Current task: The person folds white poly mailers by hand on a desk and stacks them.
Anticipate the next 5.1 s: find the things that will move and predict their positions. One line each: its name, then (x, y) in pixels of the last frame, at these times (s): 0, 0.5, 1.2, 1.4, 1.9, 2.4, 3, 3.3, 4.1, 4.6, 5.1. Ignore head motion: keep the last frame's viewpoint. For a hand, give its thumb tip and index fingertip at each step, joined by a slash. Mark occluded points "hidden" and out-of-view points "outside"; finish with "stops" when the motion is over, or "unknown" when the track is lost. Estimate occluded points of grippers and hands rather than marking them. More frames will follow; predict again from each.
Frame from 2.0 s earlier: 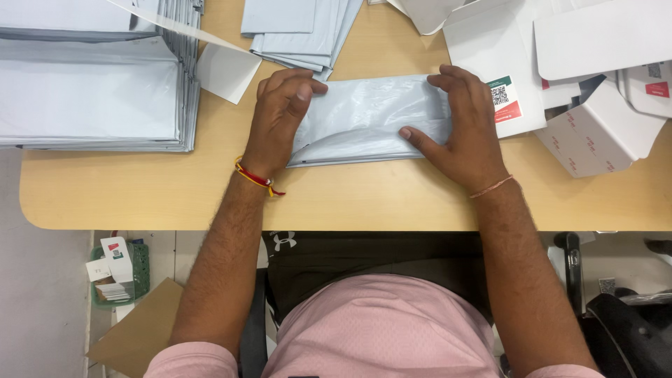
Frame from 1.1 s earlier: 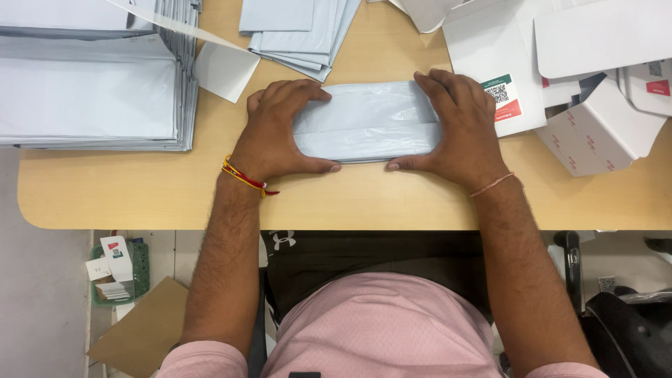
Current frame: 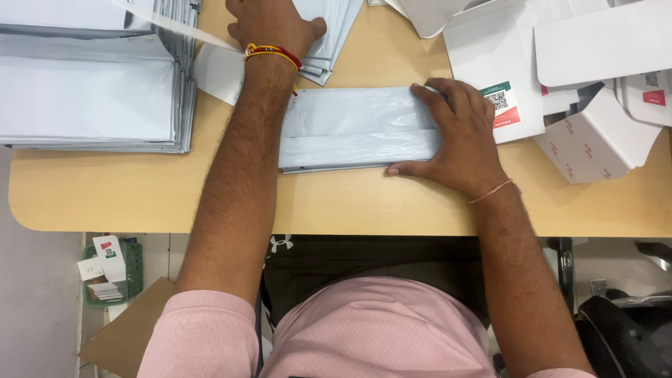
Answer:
white poly mailer: (278, 11) (281, 34) (369, 108) (361, 112) (365, 122) (370, 125) (365, 127) (365, 127) (365, 127) hidden hidden
white poly mailer: hidden hidden (299, 31) (299, 31) (299, 31) (299, 31) (299, 31) (323, 16) (301, 44) (366, 115) (370, 126)
left hand: (317, 24)/(276, 1) (252, 17)/outside (290, 68)/(297, 64) (279, 68)/(290, 65) (295, 97)/(292, 87) (349, 151)/(331, 91) (337, 58)/(315, 11) (336, 51)/(298, 11) (213, 59)/(231, 65) (278, 63)/(299, 75) (322, 101)/(311, 94)
right hand: (388, 183)/(414, 92) (388, 181)/(414, 92) (397, 159)/(447, 60) (391, 172)/(428, 73) (394, 176)/(416, 87) (392, 182)/(420, 82) (388, 176)/(412, 88) (387, 175)/(412, 88) (388, 163)/(458, 56) (396, 172)/(445, 60) (395, 183)/(411, 91)

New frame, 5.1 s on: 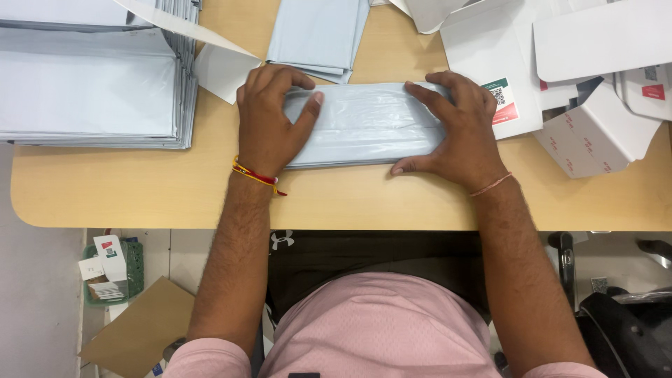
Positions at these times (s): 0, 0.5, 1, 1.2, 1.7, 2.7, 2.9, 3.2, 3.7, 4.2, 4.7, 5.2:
white poly mailer: (314, 30) (314, 30) (314, 30) (314, 30) (322, 12) (376, 86) (373, 103) (368, 117) (371, 103) (366, 125) stops
left hand: (318, 98)/(307, 91) (348, 176)/(342, 100) (338, 109)/(329, 92) (348, 75)/(333, 19) (343, 39)/(319, 37) (248, 42)/(279, 65) (266, 51)/(289, 64) (298, 52)/(313, 71) (316, 139)/(334, 67) (329, 191)/(325, 97) (347, 178)/(322, 99) (356, 78)/(295, 25)
right hand: (391, 181)/(407, 89) (388, 163)/(406, 91) (388, 161)/(407, 93) (388, 161)/(406, 93) (386, 161)/(406, 94) (398, 138)/(498, 51) (413, 128)/(452, 65) (400, 147)/(434, 70) (406, 130)/(436, 81) (389, 180)/(406, 99) (393, 175)/(408, 95) (391, 173)/(407, 100)

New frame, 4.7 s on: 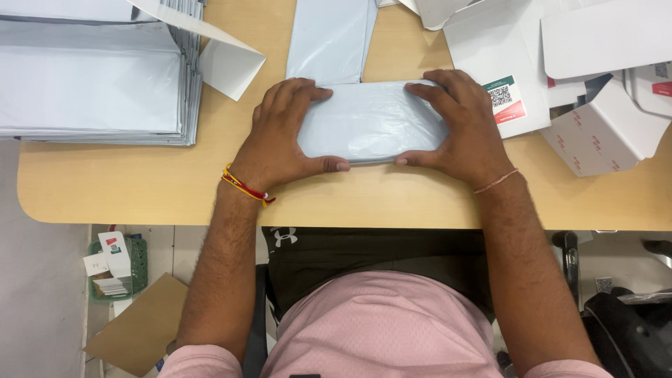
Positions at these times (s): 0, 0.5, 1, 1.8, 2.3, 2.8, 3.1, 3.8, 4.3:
white poly mailer: (329, 39) (337, 29) (331, 25) (328, 31) (375, 93) (371, 107) (372, 108) (377, 120) (375, 129)
left hand: (349, 174)/(324, 94) (359, 73)/(298, 19) (333, 73)/(295, 14) (272, 42)/(286, 14) (288, 150)/(298, 154) (341, 157)/(324, 118) (344, 166)/(329, 119) (352, 185)/(329, 85) (341, 86)/(306, 50)
right hand: (395, 172)/(411, 91) (393, 169)/(410, 96) (389, 167)/(407, 93) (392, 163)/(437, 59) (455, 99)/(473, 75) (420, 151)/(432, 117) (402, 161)/(424, 111) (400, 186)/(410, 89) (401, 183)/(407, 92)

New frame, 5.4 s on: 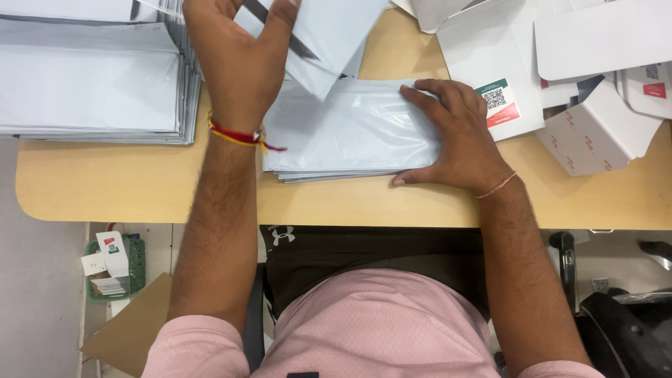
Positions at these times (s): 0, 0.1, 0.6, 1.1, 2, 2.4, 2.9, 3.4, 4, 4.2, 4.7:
white poly mailer: (359, 47) (363, 49) (361, 122) (359, 128) (365, 128) (365, 128) (365, 128) (365, 128) hidden hidden hidden
white poly mailer: hidden hidden (330, 39) (330, 39) (330, 39) (338, 36) (343, 34) (298, 21) (358, 120) (356, 122) (360, 126)
right hand: (394, 190)/(407, 92) (396, 183)/(421, 85) (392, 165)/(457, 60) (389, 178)/(402, 98) (390, 183)/(393, 106) (391, 185)/(394, 106) (391, 183)/(396, 105) (389, 187)/(399, 100) (389, 182)/(418, 78) (391, 185)/(401, 91) (393, 182)/(412, 86)

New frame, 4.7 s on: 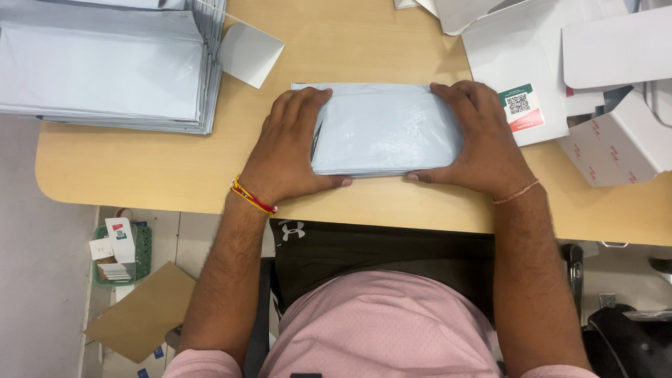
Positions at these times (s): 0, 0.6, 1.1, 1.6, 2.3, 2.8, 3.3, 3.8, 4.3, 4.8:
white poly mailer: hidden hidden hidden hidden (551, 59) (551, 59) (552, 39) (557, 32) (534, 49) (394, 135)
bunch of white QR code cards: (513, 72) (513, 72) (504, 59) (503, 65) (449, 14) (383, 27) stops
left hand: (347, 188)/(324, 94) (350, 192)/(328, 95) (362, 166)/(327, 94) (363, 166)/(329, 95) (359, 166)/(326, 95) (359, 163)/(327, 93) (356, 175)/(329, 93) (352, 165)/(328, 94) (351, 165)/(326, 96) (350, 158)/(302, 61)
right hand: (409, 186)/(435, 89) (413, 185)/(435, 94) (440, 72)/(502, 36) (493, 113)/(604, 87) outside (404, 38)/(405, 40) (542, 93)/(548, 93) (554, 82)/(561, 80) (582, 81)/(570, 77) (518, 138)/(525, 140)

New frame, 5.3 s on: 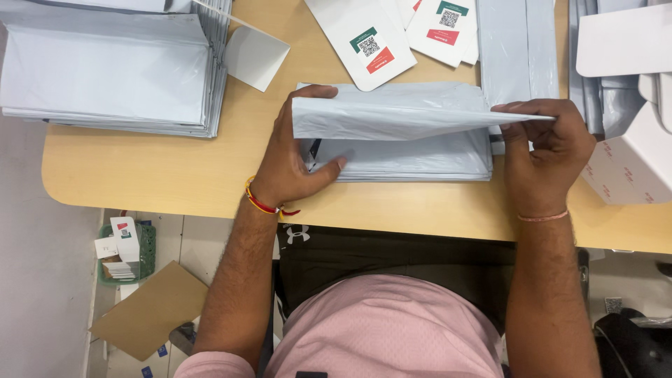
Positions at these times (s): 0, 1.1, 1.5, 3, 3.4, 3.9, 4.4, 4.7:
white poly mailer: (410, 117) (398, 116) (398, 136) (401, 132) (401, 132) (402, 135) hidden hidden
white poly mailer: (517, 55) (517, 55) (517, 55) (523, 57) (504, 58) (572, 41) (397, 135) (399, 140)
left hand: (338, 160)/(327, 102) (296, 143)/(317, 124) (324, 190)/(317, 158) (337, 186)/(344, 91) (336, 184)/(347, 92) (346, 188)/(334, 74) (334, 196)/(327, 73) (342, 172)/(344, 100)
right hand: (506, 118)/(522, 114) (503, 136)/(497, 133) (478, 160)/(480, 148) (491, 122)/(559, 83) (496, 121)/(531, 101) (567, 75)/(581, 67) (460, 149)/(444, 141) (422, 185)/(438, 146)

